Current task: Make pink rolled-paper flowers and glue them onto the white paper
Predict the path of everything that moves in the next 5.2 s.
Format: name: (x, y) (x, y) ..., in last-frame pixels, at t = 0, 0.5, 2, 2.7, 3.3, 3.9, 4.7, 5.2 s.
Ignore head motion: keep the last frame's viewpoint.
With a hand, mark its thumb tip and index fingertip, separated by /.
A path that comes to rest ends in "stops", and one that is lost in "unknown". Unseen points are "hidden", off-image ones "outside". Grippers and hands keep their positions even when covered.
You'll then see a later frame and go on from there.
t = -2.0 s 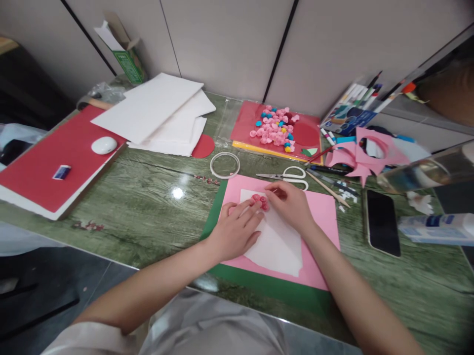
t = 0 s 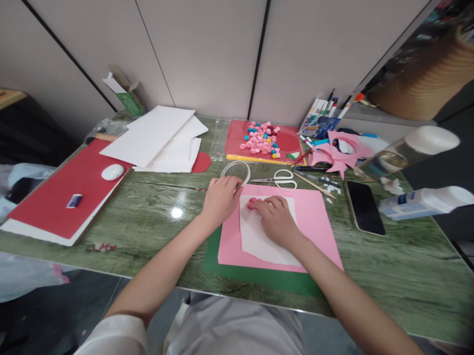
thin white tape roll: (236, 175) (253, 187) (256, 193) (256, 194) (257, 193) (223, 174) (228, 181) (228, 181)
left hand: (241, 188)/(241, 186) (259, 203)/(257, 201) (264, 213)/(264, 209) (267, 212)/(265, 210) (268, 212)/(266, 210) (233, 184)/(231, 181) (259, 203)/(262, 205) (260, 213)/(261, 213)
right hand: (267, 215)/(251, 207) (275, 205)/(271, 191) (276, 208)/(276, 208) (276, 205)/(276, 207) (276, 204)/(276, 207) (300, 192)/(298, 192) (272, 211)/(268, 207) (269, 215)/(265, 212)

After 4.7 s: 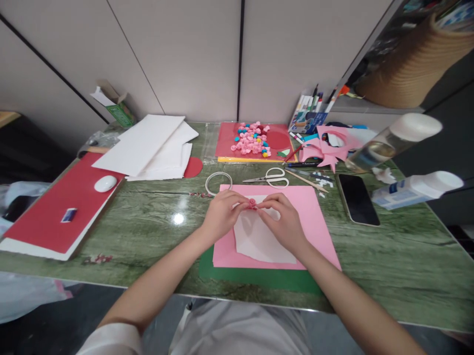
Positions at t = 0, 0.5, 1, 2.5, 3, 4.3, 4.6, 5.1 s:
left hand: (248, 203)/(251, 205) (250, 213)/(252, 213) (249, 211)/(250, 215) (247, 222)/(249, 225) (246, 226)/(243, 231) (247, 205)/(241, 195) (247, 208)/(246, 200) (246, 208)/(245, 196)
right hand: (261, 210)/(257, 207) (259, 215)/(255, 212) (256, 219)/(253, 206) (258, 220)/(257, 223) (254, 226)/(253, 228) (258, 221)/(250, 204) stops

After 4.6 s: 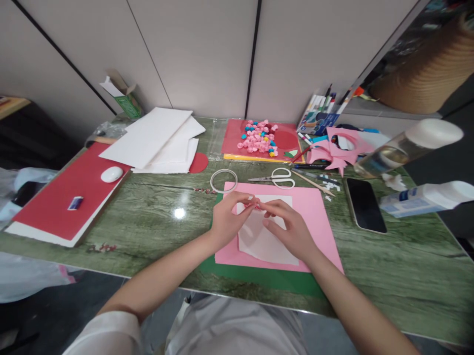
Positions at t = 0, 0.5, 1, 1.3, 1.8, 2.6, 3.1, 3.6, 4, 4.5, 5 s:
small white tape piece: hidden hidden hidden hidden hidden (248, 191) (250, 193) (252, 193) (241, 185) (239, 153) (238, 135)
left hand: (254, 207)/(253, 199) (252, 206)/(252, 195) (256, 209)/(256, 199) (259, 212)/(264, 203) (256, 216)/(269, 209) (266, 218)/(252, 193) (267, 221)/(255, 196) (266, 221)/(257, 196) (254, 200)/(246, 184) (244, 144)/(248, 135) (245, 144)/(240, 138)
right hand: (265, 220)/(257, 203) (265, 222)/(256, 202) (267, 221)/(257, 205) (267, 221)/(257, 211) (268, 221)/(260, 213) (269, 219)/(278, 212) (269, 221)/(281, 212) (272, 219)/(283, 209) (278, 213)/(289, 202) (294, 204)/(306, 193) (301, 200)/(312, 188)

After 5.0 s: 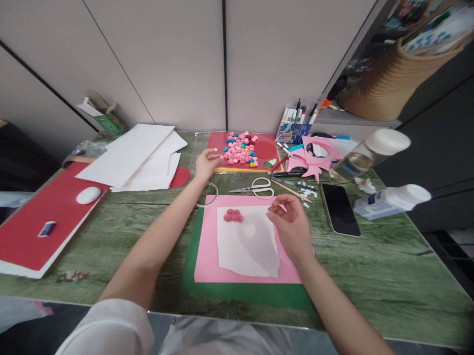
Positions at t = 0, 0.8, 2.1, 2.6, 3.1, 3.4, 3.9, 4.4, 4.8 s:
light pink rolled-paper flower: (221, 158) (238, 227) (238, 227) (239, 227) (239, 227) (239, 227) (235, 225) (227, 224) (211, 224)
small white tape piece: (216, 150) (230, 218) (229, 221) (229, 221) (229, 221) (229, 221) (228, 217) (221, 212) (205, 207)
left hand: (223, 159)/(219, 152) (237, 230)/(233, 221) (237, 230)/(230, 222) (237, 230)/(231, 222) (237, 230)/(231, 222) (236, 228)/(232, 223) (236, 228)/(233, 219) (228, 227)/(224, 217) (213, 226)/(209, 212)
right hand: (269, 214)/(279, 201) (241, 231)/(248, 218) (242, 230)/(247, 218) (242, 230)/(246, 219) (241, 229)/(246, 218) (240, 227)/(247, 217) (241, 226)/(245, 218) (252, 216)/(251, 213) (257, 214)/(256, 209)

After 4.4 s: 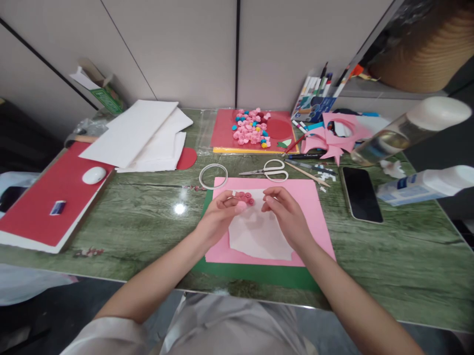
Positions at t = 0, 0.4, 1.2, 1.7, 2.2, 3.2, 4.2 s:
light pink rolled-paper flower: (241, 206) (224, 205) (233, 212) (244, 211) (248, 212) stops
small white tape piece: (234, 193) (217, 187) (227, 189) (239, 199) (242, 204) stops
left hand: (242, 208)/(237, 198) (227, 207)/(221, 192) (238, 219)/(231, 195) (247, 212)/(243, 203) (250, 215)/(245, 209) stops
right hand: (268, 198)/(266, 195) (274, 195)/(272, 191) (277, 194)/(276, 188) (254, 216)/(254, 211) (256, 214)/(253, 211) stops

